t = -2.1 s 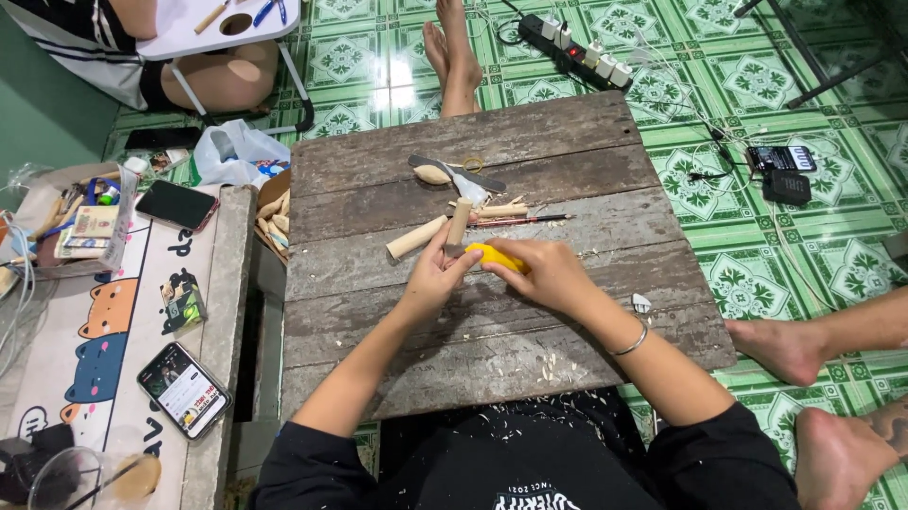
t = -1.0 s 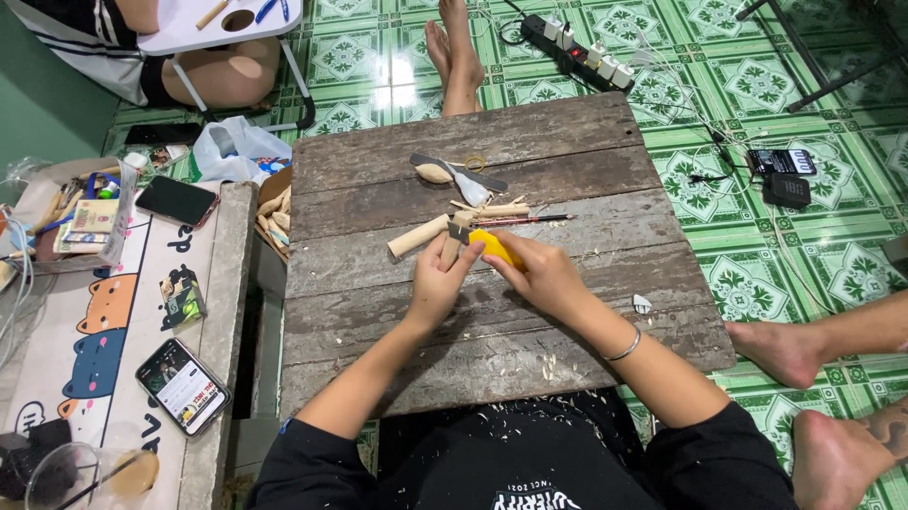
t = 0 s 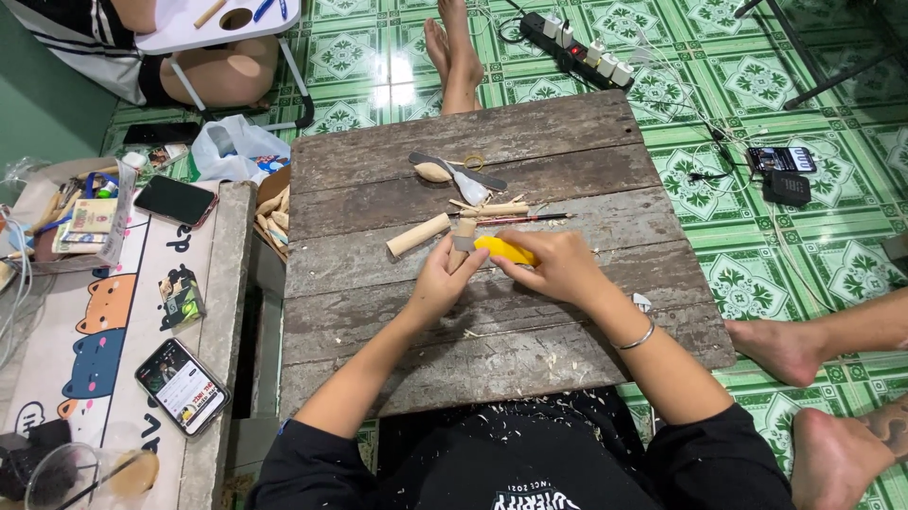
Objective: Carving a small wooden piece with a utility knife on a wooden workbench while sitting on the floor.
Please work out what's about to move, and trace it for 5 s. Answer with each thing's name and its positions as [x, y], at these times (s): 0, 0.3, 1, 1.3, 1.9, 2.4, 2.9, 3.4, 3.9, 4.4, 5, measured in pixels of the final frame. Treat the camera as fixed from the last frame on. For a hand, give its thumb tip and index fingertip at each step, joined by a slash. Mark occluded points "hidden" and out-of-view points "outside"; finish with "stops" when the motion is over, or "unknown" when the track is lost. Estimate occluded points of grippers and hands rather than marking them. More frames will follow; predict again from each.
short wooden dowel: [461, 244] [454, 248] [455, 240] [462, 240] [455, 242] [463, 226] [459, 221] [460, 222] [458, 219] [455, 217] [466, 223]
left hand: [487, 250]/[486, 237] [482, 237]/[472, 255] [477, 236]/[473, 253] [489, 247]/[486, 226] [481, 242]/[476, 240] [476, 257]/[465, 214] [477, 249]/[468, 208] [485, 244]/[465, 199] stops

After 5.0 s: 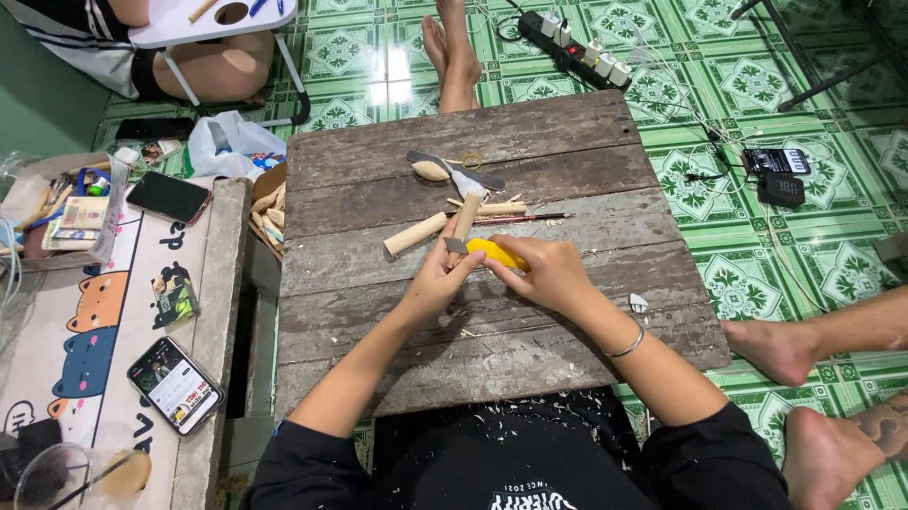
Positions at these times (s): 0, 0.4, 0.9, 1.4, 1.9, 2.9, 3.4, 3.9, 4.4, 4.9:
short wooden dowel: [464, 222] [463, 225] [464, 219] [462, 226] [465, 225] [465, 221] [464, 221] [468, 225] [473, 229] [466, 252]
left hand: [475, 251]/[458, 200] [474, 244]/[461, 202] [478, 248]/[460, 204] [482, 245]/[467, 208] [479, 245]/[463, 209] [479, 240]/[464, 204] [480, 243]/[465, 210] [486, 242]/[470, 207] [474, 254]/[469, 223] [495, 246]/[486, 245]
right hand: [490, 265]/[492, 244] [492, 260]/[492, 237] [489, 262]/[490, 239] [485, 260]/[489, 236] [488, 261]/[490, 238] [488, 264]/[489, 241] [485, 264]/[488, 239] [493, 255]/[514, 188] [502, 259]/[496, 212] [500, 259]/[486, 229]

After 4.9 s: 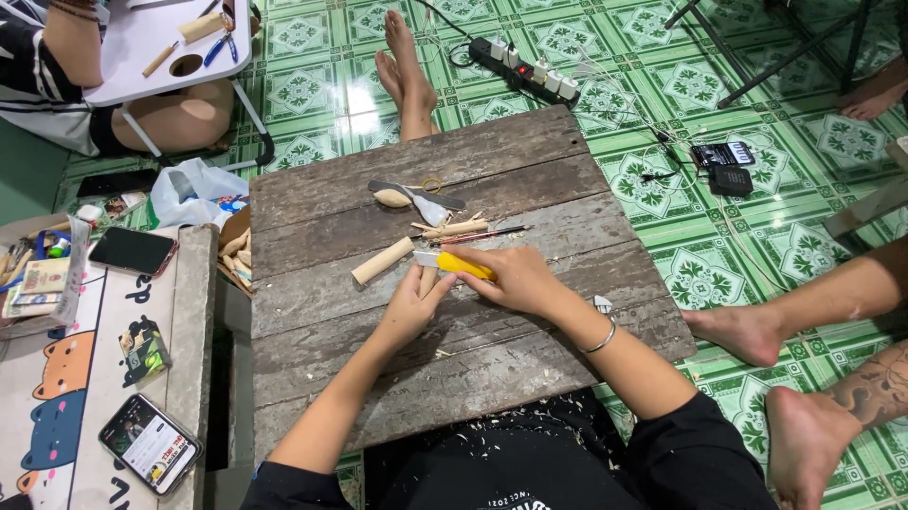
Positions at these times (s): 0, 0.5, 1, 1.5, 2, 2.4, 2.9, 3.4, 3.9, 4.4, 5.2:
left hand: [455, 266]/[447, 267] [446, 273]/[437, 244] [453, 274]/[439, 276] [444, 269]/[429, 286] [443, 261]/[428, 291] [450, 270]/[436, 296] [453, 267]/[437, 291] [443, 273]/[434, 284] [447, 268]/[434, 285] [444, 266]/[442, 267] [443, 269]/[437, 262]
right hand: [461, 278]/[444, 251] [460, 284]/[453, 262] [460, 285]/[457, 265] [457, 282]/[453, 263] [456, 283]/[455, 262] [459, 285]/[455, 265] [457, 286]/[455, 267] [457, 286]/[453, 265] [459, 285]/[455, 265] [455, 286]/[451, 265] [453, 287]/[448, 267]

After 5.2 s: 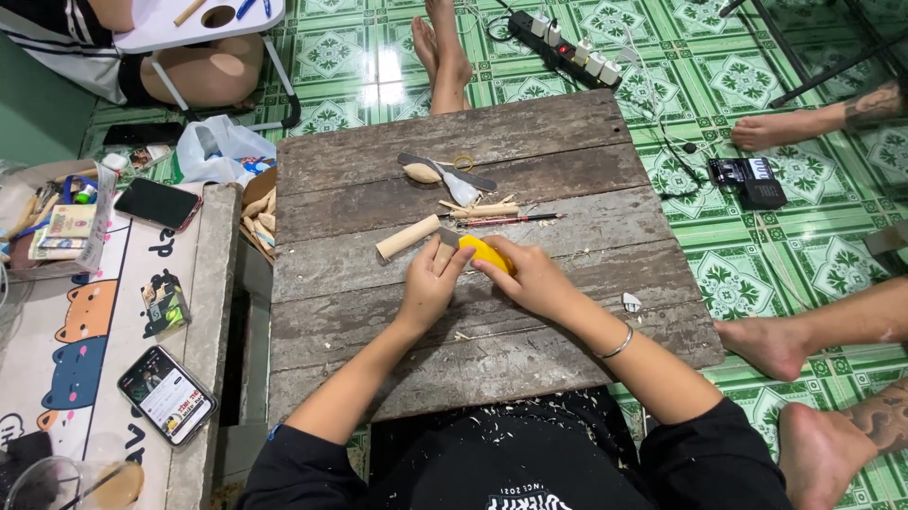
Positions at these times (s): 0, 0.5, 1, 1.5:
right hand: [481, 269]/[477, 248] [491, 267]/[468, 259] [482, 258]/[463, 244] [484, 267]/[459, 258]

